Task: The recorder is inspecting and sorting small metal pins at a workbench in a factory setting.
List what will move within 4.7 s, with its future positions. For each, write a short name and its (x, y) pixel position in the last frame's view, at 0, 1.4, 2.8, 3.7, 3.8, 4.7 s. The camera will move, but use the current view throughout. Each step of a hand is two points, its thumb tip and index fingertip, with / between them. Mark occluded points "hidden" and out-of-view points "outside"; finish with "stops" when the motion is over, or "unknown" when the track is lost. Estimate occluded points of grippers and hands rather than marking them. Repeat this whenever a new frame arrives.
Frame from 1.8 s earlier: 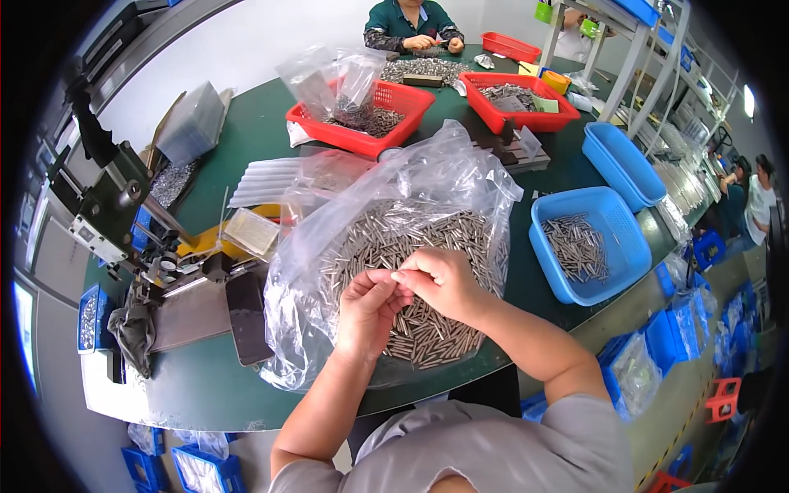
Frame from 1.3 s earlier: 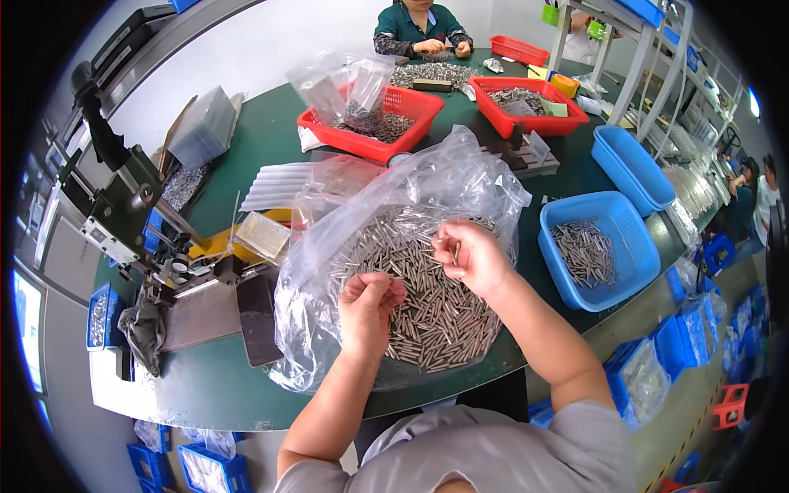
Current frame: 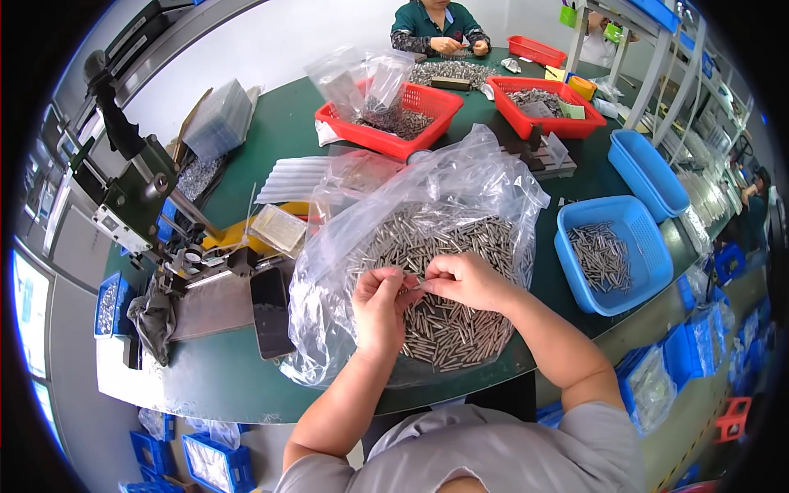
small metal pins: (419, 286) (420, 273) hidden (423, 269) (421, 271) (413, 269)
left hand: (396, 274)/(395, 273) (417, 278)/(424, 279) (401, 269)/(404, 270) (408, 275)/(414, 272) stops
right hand: (429, 287)/(432, 279) (425, 276)/(431, 273) (447, 275)/(451, 268) (432, 264)/(424, 260) (430, 268)/(423, 264) (423, 267)/(418, 267)

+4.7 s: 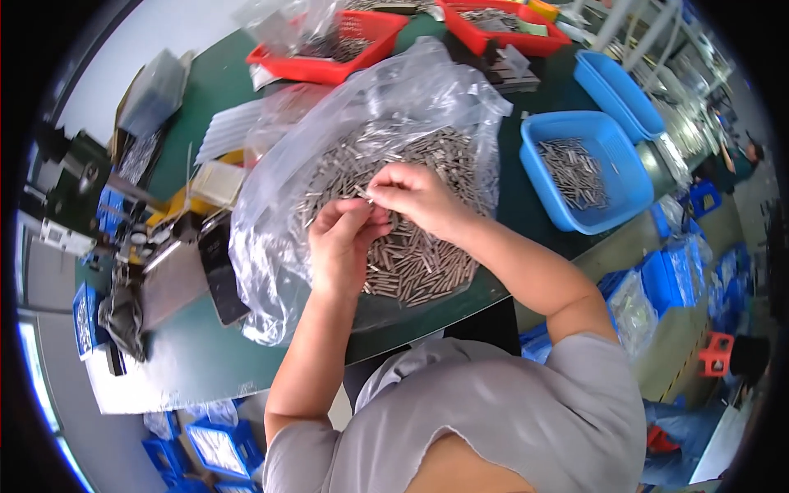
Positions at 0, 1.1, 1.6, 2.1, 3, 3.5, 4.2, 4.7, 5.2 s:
thin metal gauge pin: (369, 205) (365, 186) (350, 185) (376, 197) (354, 187) (365, 191) (380, 198) (368, 191) (357, 184)
small metal pins: hidden hidden hidden (388, 192) (405, 180) (398, 184) (387, 191) (380, 199) (418, 147)
left hand: (360, 204)/(364, 202) (354, 192)/(357, 193) (349, 190)/(352, 191) (366, 195)/(374, 198) (350, 189)/(354, 195) (352, 190)/(357, 192) (370, 199)/(377, 201) (368, 200)/(375, 207) (350, 191)/(355, 195)
right hand: (375, 190)/(371, 191) (566, 132)/(565, 115) (401, 205)/(396, 203) (400, 188)/(401, 184) (417, 150)/(412, 153) (393, 199)/(393, 195) (399, 184)/(392, 182) (391, 203)/(391, 200) (434, 138)/(423, 140)

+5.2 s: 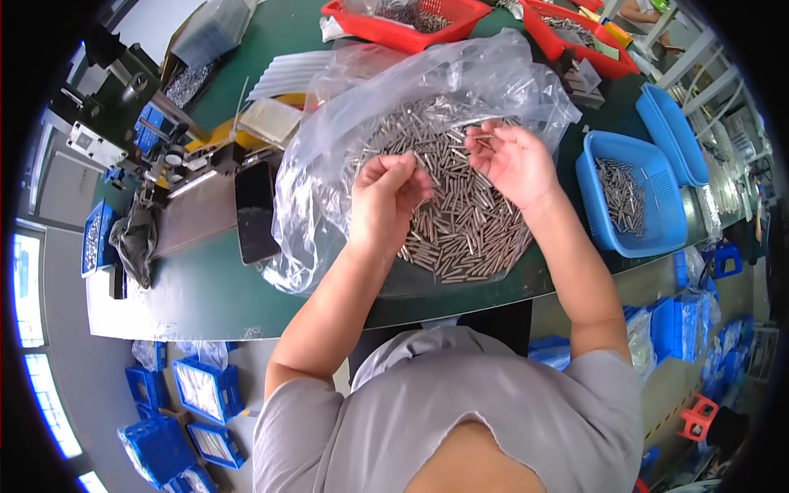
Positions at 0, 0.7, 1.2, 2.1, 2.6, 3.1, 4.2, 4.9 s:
thin metal gauge pin: (415, 157) (409, 155) (437, 174) (428, 169) (423, 165) (419, 162) hidden (422, 182)
small metal pins: (481, 136) (462, 155) (447, 170) (476, 153) hidden hidden hidden hidden
left hand: (406, 161)/(411, 166) (403, 159)/(406, 163) (428, 172)/(429, 179) (419, 174)/(421, 178) (417, 168)/(421, 171) (414, 163)/(417, 169) (408, 174)/(412, 177) (414, 178)/(419, 181)
right hand: (497, 131)/(487, 130) (448, 185)/(453, 178) (452, 164)/(457, 173) (486, 155)/(499, 161) (623, 175)/(624, 163) (481, 195)/(474, 187) (452, 225)/(449, 194) (451, 183)/(455, 177)

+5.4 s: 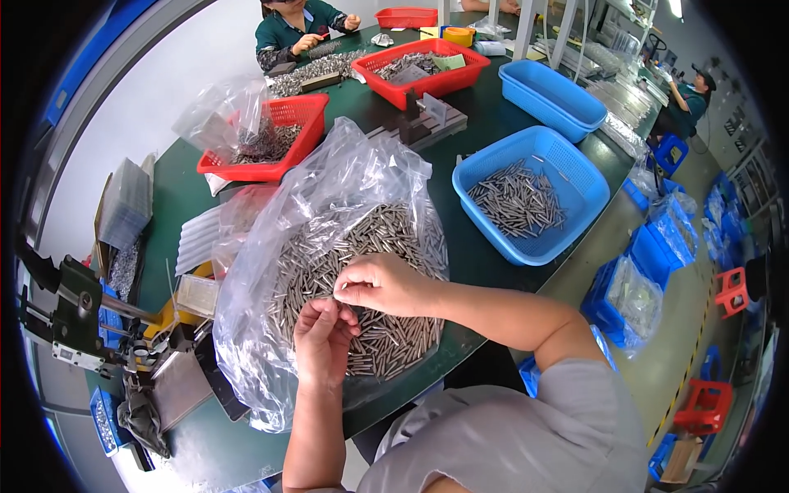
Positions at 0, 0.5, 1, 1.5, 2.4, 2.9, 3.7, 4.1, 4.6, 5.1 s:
small metal pins: (338, 293) (336, 297) (337, 312) (339, 306) (341, 282) (344, 280) (347, 276) (342, 297) (340, 305) (332, 307)
right hand: (344, 296)/(342, 291) (345, 302)/(364, 301) (345, 319)/(368, 315) (345, 311)/(360, 301) (348, 274)/(354, 271) (376, 321)/(371, 300) (354, 281)/(342, 271) (349, 297)/(349, 291) (349, 308)/(353, 300) (343, 309)/(343, 305)

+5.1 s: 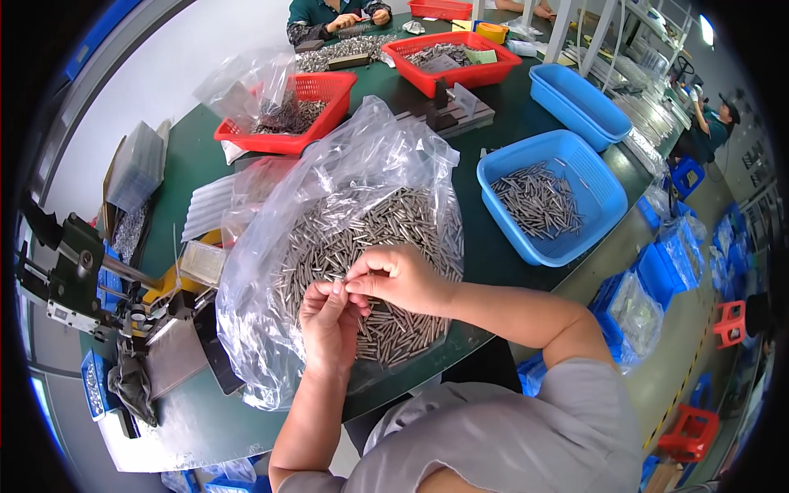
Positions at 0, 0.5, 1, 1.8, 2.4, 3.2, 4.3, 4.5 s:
small metal pins: (343, 282) (373, 230) (370, 241) (365, 258) (362, 272) (360, 259) (363, 266) (362, 266)
left hand: (337, 285)/(341, 290) (334, 270)/(337, 274) (325, 268)/(326, 276) (332, 268)/(339, 271) (346, 272)/(352, 275) (336, 270)/(343, 272) (338, 272)/(346, 273) (344, 272)/(349, 271)
right hand: (353, 285)/(354, 281) (371, 236)/(372, 236) (388, 202)/(381, 208) (369, 252)/(373, 248) (367, 267)/(371, 260) (366, 249)/(364, 246) (368, 264)/(374, 260) (368, 265)/(376, 262)

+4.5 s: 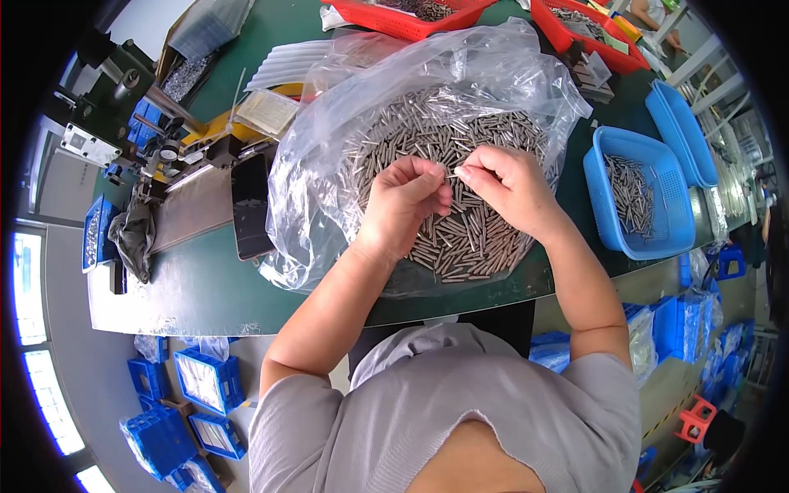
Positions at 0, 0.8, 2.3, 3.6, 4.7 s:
thin metal gauge pin: (446, 173) (420, 151) hidden (446, 177) (449, 182)
small metal pins: (457, 171) (506, 150) (452, 173) (461, 182) (456, 181)
left hand: (435, 169)/(439, 171) (409, 155)/(415, 159) (434, 169)/(439, 173) (435, 169)/(438, 173) (444, 176)/(445, 182)
right hand: (465, 173)/(473, 174) (503, 134)/(488, 145) (459, 172)/(466, 175) (469, 184)/(475, 186) (461, 183)/(469, 187)

